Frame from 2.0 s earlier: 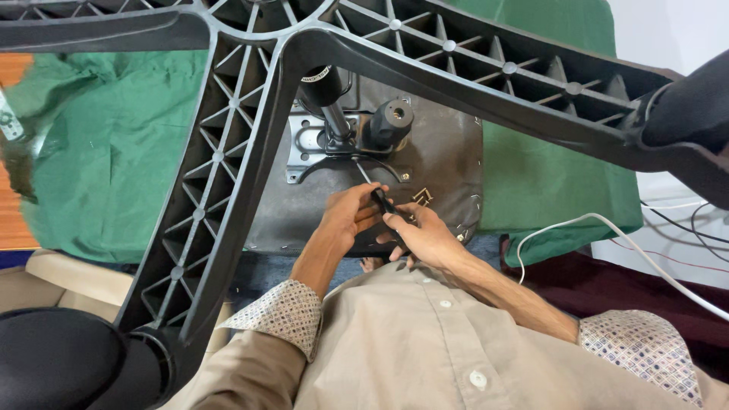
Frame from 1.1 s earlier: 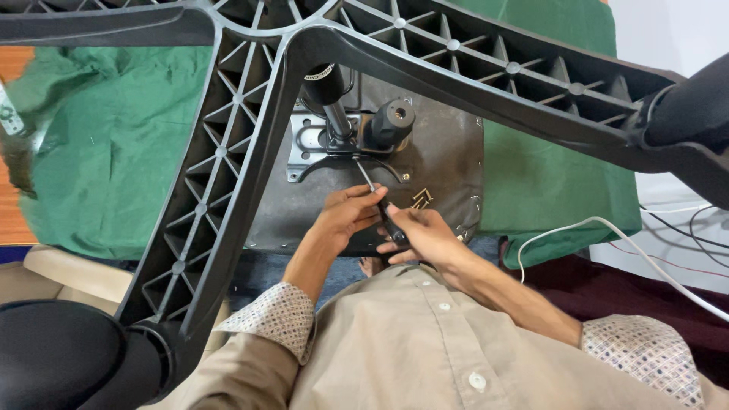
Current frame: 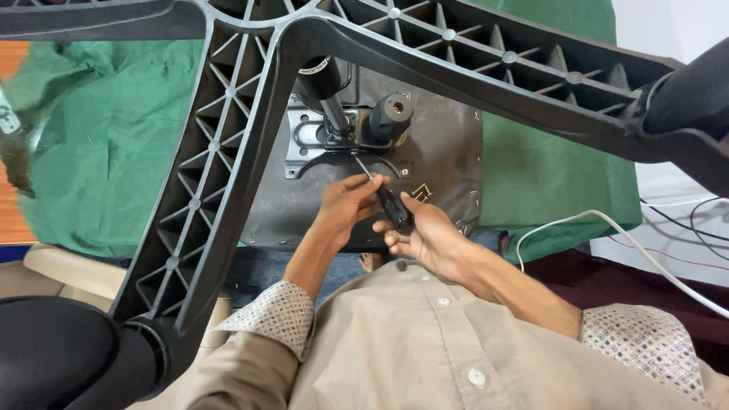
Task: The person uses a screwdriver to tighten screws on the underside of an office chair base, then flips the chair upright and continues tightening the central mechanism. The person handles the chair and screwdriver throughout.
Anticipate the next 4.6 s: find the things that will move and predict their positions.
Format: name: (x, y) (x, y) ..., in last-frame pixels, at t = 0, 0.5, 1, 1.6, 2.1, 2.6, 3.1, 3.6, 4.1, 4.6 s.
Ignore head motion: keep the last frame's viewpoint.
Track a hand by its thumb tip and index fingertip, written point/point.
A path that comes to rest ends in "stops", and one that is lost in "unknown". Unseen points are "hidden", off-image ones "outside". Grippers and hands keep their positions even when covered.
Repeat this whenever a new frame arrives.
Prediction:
black-handled screwdriver: (384, 194) (386, 191) (400, 183) (466, 164) (501, 175) (498, 178) (492, 201) (479, 193) (466, 185) (474, 174)
black office chair with wheeled base: (339, 123) (339, 123) (339, 123) (330, 116) (334, 121) (343, 125) (340, 129) (326, 151) (311, 155) (308, 143)
left hand: (379, 180)/(383, 178) (374, 176)/(382, 176) (367, 166)/(373, 184) (354, 205)/(326, 208) (294, 207)/(263, 247) (285, 210)/(278, 224) (265, 203)/(252, 219) (246, 208)/(235, 217) (287, 231)/(278, 244) (302, 234)/(292, 260)
right hand: (404, 193)/(379, 209) (402, 188)/(385, 211) (400, 193)/(401, 187) (499, 134)/(485, 151) (482, 158)/(485, 161) (470, 164)/(481, 178) (460, 193)/(471, 198) (445, 244)/(455, 251) (441, 208)/(451, 216) (443, 168)/(457, 173)

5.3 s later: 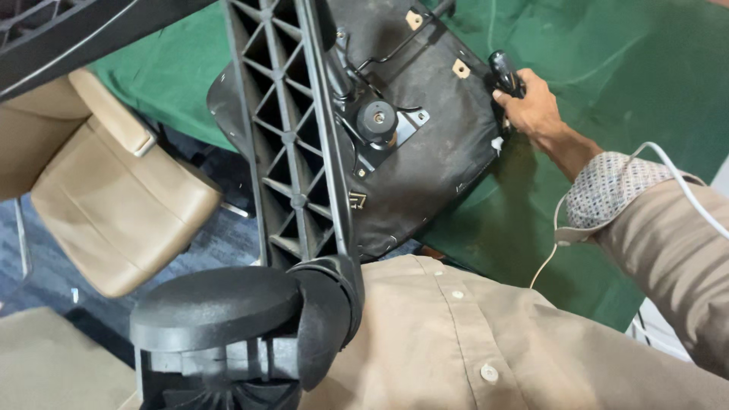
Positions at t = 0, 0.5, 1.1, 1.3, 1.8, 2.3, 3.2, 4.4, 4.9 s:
black-handled screwdriver: (508, 84) (522, 94) (486, 135) (471, 158) (463, 148) (434, 167) (389, 152) (408, 145) (404, 145)
black office chair with wheeled base: (345, 91) (341, 89) (317, 105) (306, 118) stops
small metal screw: hidden hidden hidden hidden hidden (286, 206) (352, 184) (372, 167) (373, 168)
left hand: (315, 200)/(301, 214) (298, 201)/(289, 211) (266, 188)/(258, 189) (250, 193)/(239, 196) (290, 214)/(273, 203) (294, 203)/(284, 202) (356, 191)/(347, 186) (373, 171)/(367, 166) (374, 170)/(367, 167)
right hand: (496, 96)/(509, 86) (501, 102)/(506, 77) (465, 140)/(469, 124) (450, 158)/(453, 144) (446, 130)/(449, 136) (428, 148)/(424, 156) (376, 157)/(388, 143) (396, 151)/(409, 135) (390, 150)/(403, 136)

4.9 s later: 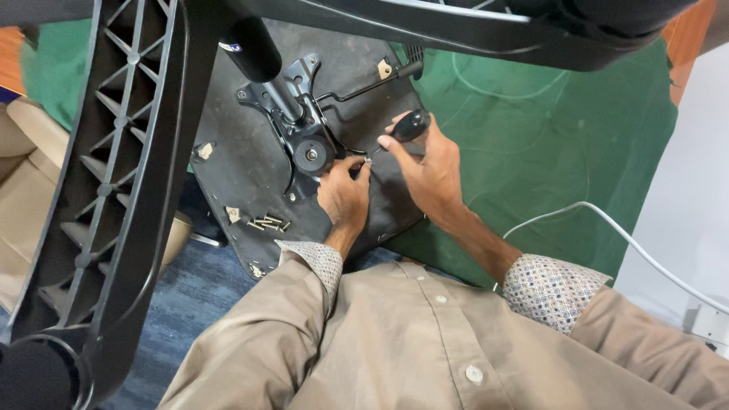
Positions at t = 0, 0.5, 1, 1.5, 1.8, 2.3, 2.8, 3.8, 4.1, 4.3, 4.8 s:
black-handled screwdriver: (399, 134) (399, 134) (388, 135) (380, 130) (388, 130) (387, 137) (387, 141) (381, 147) (380, 153) (382, 146) (379, 157)
left hand: (369, 164)/(362, 161) (368, 164)/(362, 159) (382, 166)/(368, 145) (378, 154)/(374, 127) (380, 147)/(372, 126) (391, 159)/(372, 121) (391, 166)/(380, 113) (374, 160)/(378, 124) (371, 163)/(377, 134) (373, 166)/(378, 129) (378, 170)/(375, 133)
right hand: (384, 140)/(397, 125) (384, 140)/(398, 124) (370, 146)/(389, 131) (378, 140)/(378, 102) (370, 144)/(388, 111) (379, 147)/(388, 120) (388, 152)/(387, 119) (383, 162)/(385, 126) (371, 163)/(397, 137) (377, 163)/(386, 119) (376, 173)/(377, 136)

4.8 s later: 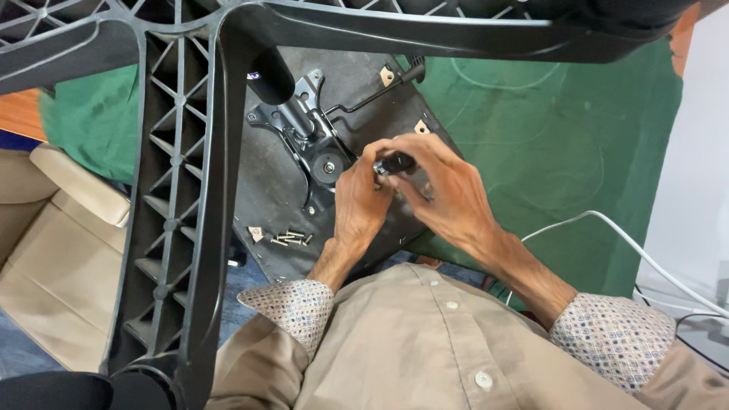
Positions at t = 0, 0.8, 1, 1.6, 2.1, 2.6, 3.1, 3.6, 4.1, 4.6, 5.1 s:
black-handled screwdriver: (394, 164) (395, 181) (407, 180) (408, 185) (402, 183) (396, 182) (397, 177) (397, 172) (395, 178) (392, 184) (391, 190)
left hand: (393, 176)/(387, 141) (388, 158)/(403, 173) (386, 173)/(403, 175) (390, 179)/(407, 179) (389, 171)/(413, 169) (377, 173)/(401, 180) (379, 164)/(404, 176) (383, 153)/(401, 169) (382, 162)/(399, 173) stops
right hand: (394, 181)/(392, 146) (392, 199)/(396, 166) (396, 188)/(425, 178) (396, 190)/(426, 179) (392, 188)/(423, 181) (387, 194)/(413, 180) (392, 188)/(411, 172) (394, 185)/(403, 159) (393, 191)/(402, 161) (393, 192)/(393, 171) (392, 205)/(388, 175)

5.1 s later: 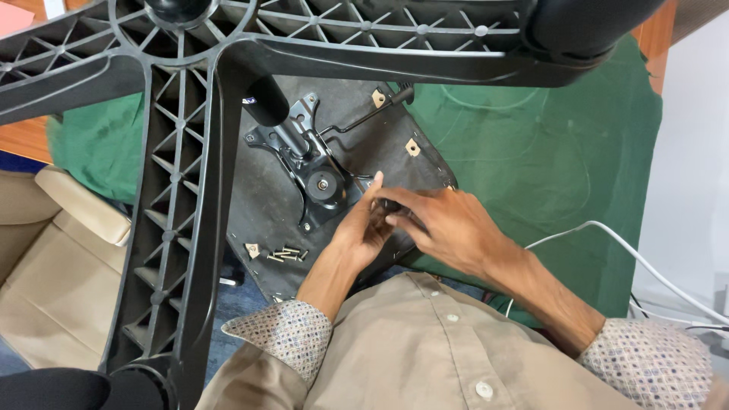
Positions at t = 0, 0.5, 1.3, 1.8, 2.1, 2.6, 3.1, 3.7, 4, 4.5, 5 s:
black-handled screwdriver: (388, 205) (390, 203) (386, 197) (388, 197) (394, 193) (399, 192) (399, 191) (398, 201) (401, 190) stops
left hand: (379, 176)/(395, 193) (379, 183)/(392, 194) (368, 191)/(387, 194) (368, 183)/(392, 194) (378, 182)/(385, 190) (382, 185)/(389, 191) (383, 188)/(396, 189) (377, 188)/(392, 196) (382, 187)/(388, 192) (383, 181)/(395, 188) (384, 188)/(394, 192)
right hand: (388, 220)/(384, 192) (385, 218)/(388, 189) (384, 212)/(398, 191) (390, 213)/(403, 194) (390, 208)/(403, 174) (395, 201)/(423, 182) (394, 199)/(419, 188) (399, 213)/(405, 191) (396, 208)/(399, 177) (388, 205)/(414, 195) (387, 200)/(421, 194)

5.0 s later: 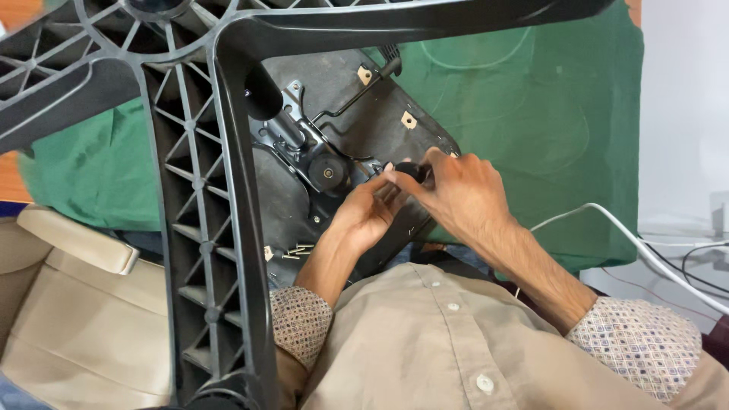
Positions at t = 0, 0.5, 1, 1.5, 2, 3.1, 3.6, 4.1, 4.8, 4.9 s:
black-handled screwdriver: (407, 172) (398, 174) (402, 173) (404, 172) (404, 178) (402, 172) (398, 165) (406, 161) (400, 152) (402, 154)
left hand: (386, 169)/(397, 172) (376, 161)/(387, 175) (379, 157)/(399, 167) (385, 149)/(402, 163) (384, 155)/(402, 171) (382, 162)/(400, 171) (395, 178)/(390, 151) (397, 174)/(395, 146) (397, 167)/(385, 124) (399, 170)/(389, 118)
right hand: (395, 180)/(429, 170) (400, 195)/(397, 166) (403, 189)/(404, 162) (406, 190)/(410, 159) (407, 198)/(411, 168) (412, 192)/(405, 159) (404, 190)/(405, 150) (400, 175)/(417, 143) (403, 169)/(401, 133) (408, 169)/(397, 135)

